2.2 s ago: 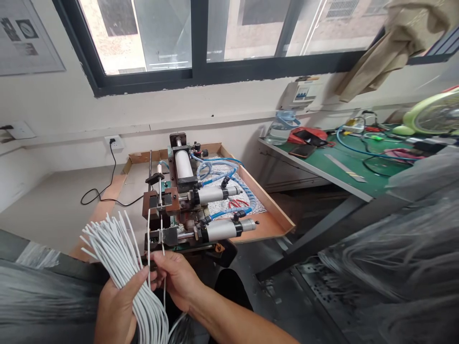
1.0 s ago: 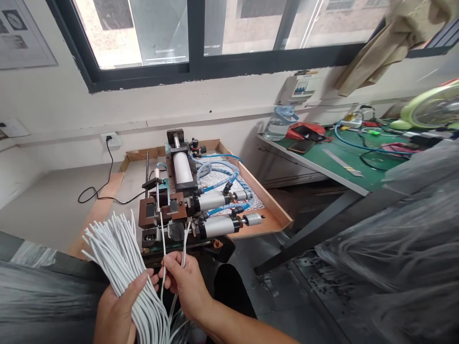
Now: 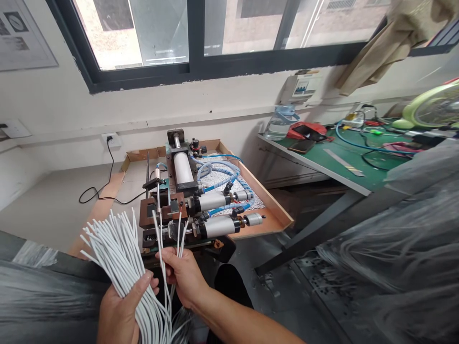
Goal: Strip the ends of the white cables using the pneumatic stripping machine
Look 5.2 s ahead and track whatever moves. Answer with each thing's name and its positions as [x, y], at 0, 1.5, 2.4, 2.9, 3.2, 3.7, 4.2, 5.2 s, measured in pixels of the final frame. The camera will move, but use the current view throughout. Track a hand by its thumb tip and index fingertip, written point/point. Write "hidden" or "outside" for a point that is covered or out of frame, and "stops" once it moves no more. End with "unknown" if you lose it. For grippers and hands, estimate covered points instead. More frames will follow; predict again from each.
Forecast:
right hand: [162, 250]/[157, 258] [164, 250]/[164, 258] [162, 255]/[158, 265] [155, 261]/[155, 267] [163, 259]/[164, 266] [162, 259]/[161, 267] [160, 255]/[157, 261] [156, 263]/[156, 271]

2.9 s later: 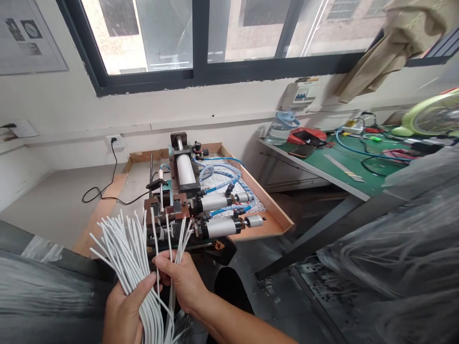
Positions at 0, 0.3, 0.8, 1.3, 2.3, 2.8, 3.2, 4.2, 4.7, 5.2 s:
bunch of stripped white cables: [179, 256] [186, 256] [185, 257] [181, 250] [178, 254] [186, 253] [184, 250] [178, 253] [186, 249] [180, 253]
right hand: [159, 259]/[158, 265] [166, 258]/[166, 265] [165, 257]/[164, 265] [163, 253]/[161, 259] [159, 260]/[159, 269] [167, 254]/[167, 262] [165, 252]/[166, 258] [159, 262]/[159, 269] [168, 248]/[168, 260] [161, 255]/[158, 260]

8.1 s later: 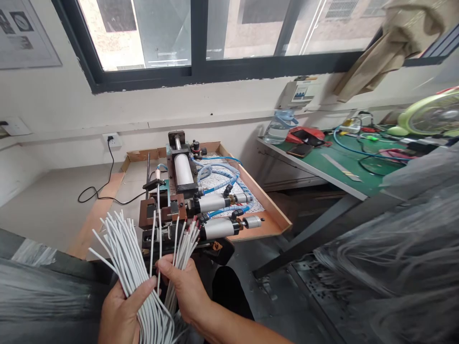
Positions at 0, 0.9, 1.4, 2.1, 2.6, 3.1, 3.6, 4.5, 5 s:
bunch of stripped white cables: [181, 259] [183, 259] [184, 255] [181, 254] [176, 250] [181, 255] [179, 258] [182, 259] [178, 249]
left hand: [154, 278]/[150, 264] [153, 277]/[149, 266] [150, 274]/[146, 265] [148, 274]/[143, 267] [149, 278]/[144, 273] [148, 273]/[144, 267] [150, 275]/[146, 269] [147, 276]/[144, 268] [146, 271]/[141, 267]
right hand: [161, 262]/[162, 267] [165, 261]/[164, 269] [166, 259]/[165, 265] [163, 254]/[162, 259] [157, 255]/[158, 259] [164, 256]/[163, 261] [160, 261]/[161, 264] [162, 261]/[162, 264] [162, 249]/[161, 253]

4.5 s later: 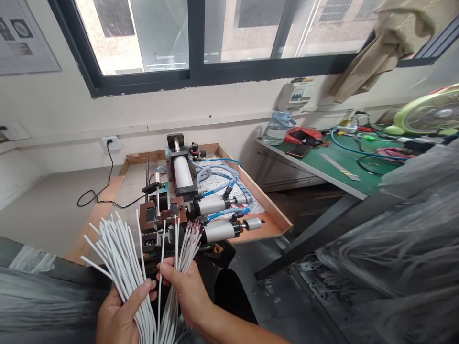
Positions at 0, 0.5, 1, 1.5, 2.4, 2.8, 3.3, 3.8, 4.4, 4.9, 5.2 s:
large bundle of white cables: [130, 277] [129, 274] [131, 277] [132, 279] [135, 276] [134, 276] [135, 278] [131, 273] [115, 284] [90, 320] [93, 302]
bunch of stripped white cables: [183, 263] [179, 253] [183, 265] [176, 261] [175, 261] [183, 261] [176, 263] [184, 255] [188, 271] [190, 333] [196, 290]
left hand: [148, 281]/[144, 273] [147, 277]/[142, 272] [149, 282]/[146, 274] [152, 284]/[146, 273] [152, 280]/[148, 270] [151, 279]/[147, 272] [151, 283]/[148, 272] [146, 276]/[143, 273] [140, 282]/[138, 280] [129, 306]/[120, 302] [124, 291]/[119, 285]
right hand: [163, 266]/[163, 269] [163, 253]/[162, 258] [165, 268]/[165, 273] [158, 271]/[157, 273] [157, 270]/[157, 271] [166, 266]/[165, 270] [158, 273]/[159, 273] [166, 257]/[165, 264] [170, 278]/[166, 280] outside [176, 296]/[171, 294]

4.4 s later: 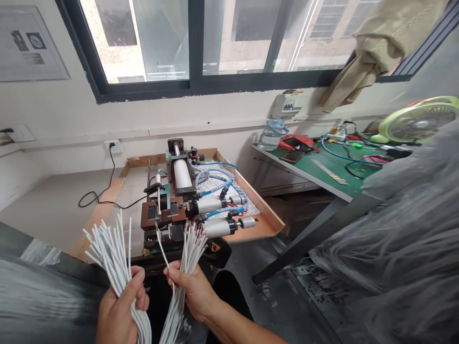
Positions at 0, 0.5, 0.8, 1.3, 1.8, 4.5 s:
large bundle of white cables: [120, 272] [99, 302] [101, 287] [117, 265] [127, 272] [138, 265]
bunch of stripped white cables: [188, 264] [189, 318] [195, 280] [187, 251] [202, 269] hidden
left hand: [143, 271]/[141, 270] [134, 291]/[126, 288] [130, 278]/[124, 274] [136, 262]/[135, 259] [147, 272]/[142, 266] [154, 272]/[152, 268]
right hand: [171, 269]/[167, 272] [171, 338]/[166, 341] [177, 284]/[172, 284] [170, 250]/[167, 253] [201, 249]/[199, 240] [158, 258]/[157, 266]

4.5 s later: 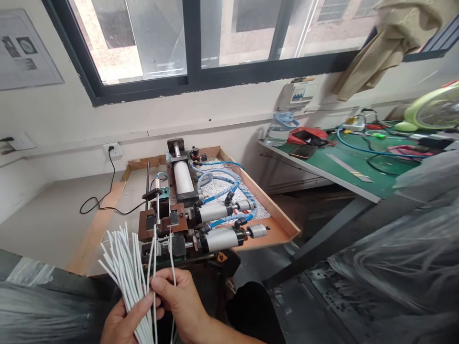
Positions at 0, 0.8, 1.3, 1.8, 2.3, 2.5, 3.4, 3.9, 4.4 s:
large bundle of white cables: [133, 287] [128, 288] [128, 283] [120, 285] [117, 288] [118, 283] [125, 291] [124, 293] [111, 279]
few stripped white cables: [173, 270] [173, 275] [181, 267] [179, 266] [184, 274] [184, 266] [168, 315] [176, 318] [178, 268]
left hand: [150, 295]/[150, 288] [150, 292]/[145, 284] [147, 284]/[144, 281] [143, 281]/[140, 279] [141, 281]/[141, 280] [141, 278]/[141, 276] [148, 286]/[152, 279] [146, 288]/[148, 286] [138, 278]/[136, 276]
right hand: [154, 280]/[153, 289] [151, 280]/[149, 286] [164, 266]/[163, 271] [163, 264]/[160, 268] [168, 267]/[162, 275] [165, 263]/[161, 267] [166, 319]/outside [168, 313]/[166, 324] [165, 258]/[160, 266]

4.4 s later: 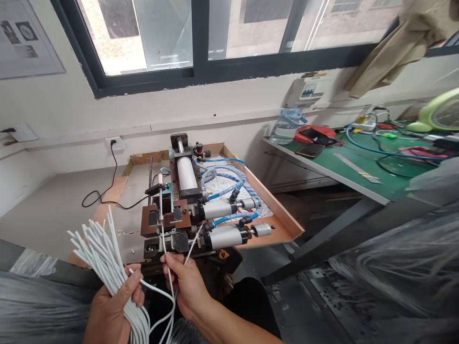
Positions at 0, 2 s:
large bundle of white cables: [113, 272] [127, 261]
left hand: [141, 273]/[138, 270] [150, 253]/[150, 248]

